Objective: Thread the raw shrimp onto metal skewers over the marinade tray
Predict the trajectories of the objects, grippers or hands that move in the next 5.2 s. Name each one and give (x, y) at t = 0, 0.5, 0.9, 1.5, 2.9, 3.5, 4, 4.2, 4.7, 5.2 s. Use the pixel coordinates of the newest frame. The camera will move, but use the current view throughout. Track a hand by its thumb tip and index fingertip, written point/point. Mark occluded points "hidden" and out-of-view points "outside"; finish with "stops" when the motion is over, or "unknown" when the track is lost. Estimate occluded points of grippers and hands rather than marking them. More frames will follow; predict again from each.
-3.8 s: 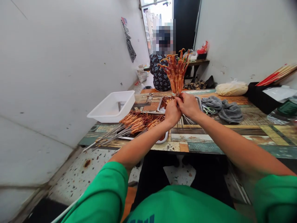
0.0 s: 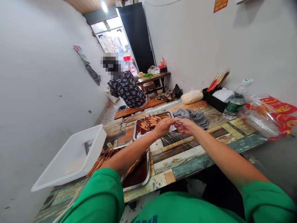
left hand: (172, 123)/(176, 123) (182, 120)/(187, 121) (185, 123)/(191, 125) (186, 120)/(189, 121) (184, 115)/(188, 113) (183, 117)/(187, 116) (183, 119)/(190, 117) (182, 117)/(188, 117) (184, 118)/(189, 119) (180, 112)/(184, 110)
right hand: (176, 117)/(173, 121) (203, 139)/(199, 137) (197, 137)/(197, 139) (186, 123)/(188, 124) (186, 113)/(188, 114) (184, 119)/(184, 119) (187, 118)/(187, 122) (189, 119)/(192, 117) (189, 120)/(195, 114) (182, 119)/(184, 127)

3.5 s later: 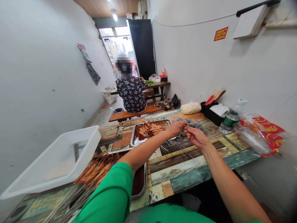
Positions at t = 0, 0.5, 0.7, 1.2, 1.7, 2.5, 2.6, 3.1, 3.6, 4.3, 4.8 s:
left hand: (185, 127)/(188, 126) (185, 129)/(191, 128) (184, 127)/(190, 127) (186, 129)/(190, 130) (183, 123)/(187, 121) (183, 118)/(184, 119) (183, 118)/(184, 120) (186, 121)/(183, 119) (188, 125)/(184, 125) (187, 125)/(186, 126) (185, 124)/(182, 126)
right hand: (187, 130)/(186, 129) (189, 129)/(188, 133) (191, 130)/(193, 129) (191, 131)/(196, 125) (184, 130)/(185, 137) (201, 108)/(187, 110) (187, 116)/(181, 118) (189, 126)/(190, 130) (193, 120)/(189, 124) (194, 121)/(188, 123) (199, 122)/(197, 120)

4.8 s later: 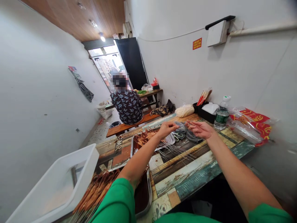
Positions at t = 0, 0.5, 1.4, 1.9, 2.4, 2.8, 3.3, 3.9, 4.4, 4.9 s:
bunch of marinated meat on metal skewers: (148, 136) (149, 134) (150, 136) (146, 139) (141, 142) (129, 163) (129, 168) (128, 174) stops
bunch of marinated meat on metal skewers: (141, 141) (141, 141) (141, 141) (141, 141) (141, 141) (141, 141) (141, 141) (155, 139) (154, 139) (149, 141)
left hand: (179, 127)/(177, 130) (179, 123)/(180, 124) (177, 132)/(180, 134) unknown
right hand: (192, 123)/(189, 122) (178, 135)/(177, 130) (177, 134)/(186, 134) unknown

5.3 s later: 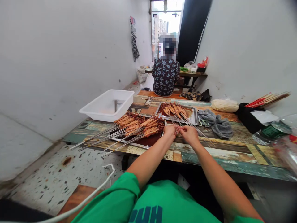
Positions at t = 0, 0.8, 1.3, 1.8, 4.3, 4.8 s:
left hand: (176, 126)/(176, 124) (177, 127)/(177, 125) (179, 126)/(179, 125) (178, 126)/(176, 125) (181, 125)/(184, 127) (185, 124)/(186, 129)
right hand: (181, 129)/(180, 129) (184, 127)/(184, 129) (181, 130)/(181, 130) (189, 125)/(190, 127) (175, 122)/(176, 121) (174, 113)/(174, 113)

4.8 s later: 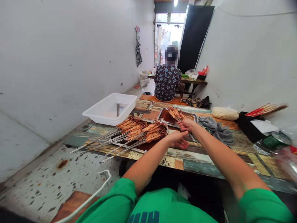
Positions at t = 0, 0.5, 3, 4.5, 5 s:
bunch of marinated meat on metal skewers: (177, 116) (179, 96) (185, 119) (184, 120) (182, 118)
left hand: (188, 131)/(188, 136) (185, 110)/(187, 112) (204, 133)/(207, 125) (211, 135)/(215, 134) (213, 132)/(214, 133)
right hand: (176, 119)/(175, 120) (178, 114)/(178, 115) (197, 135)/(198, 137) (212, 135)/(212, 138) (211, 131)/(213, 134)

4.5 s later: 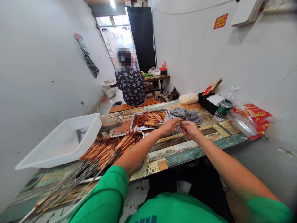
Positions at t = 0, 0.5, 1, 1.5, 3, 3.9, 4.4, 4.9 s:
bunch of marinated meat on metal skewers: (153, 120) (150, 119) (151, 119) (150, 118) (147, 119) stops
left hand: (179, 124)/(183, 121) (179, 120)/(182, 121) (178, 120)/(180, 122) (177, 119)/(179, 121) (174, 116)/(176, 115) (172, 116)/(174, 115) (175, 118)/(176, 118) (172, 118)/(173, 119)
right hand: (179, 124)/(181, 126) (178, 121)/(180, 122) (182, 119)/(182, 121) (189, 120)/(188, 116) (169, 129)/(171, 126) (173, 123)/(175, 126) (178, 115)/(175, 118) (181, 117)/(180, 115)

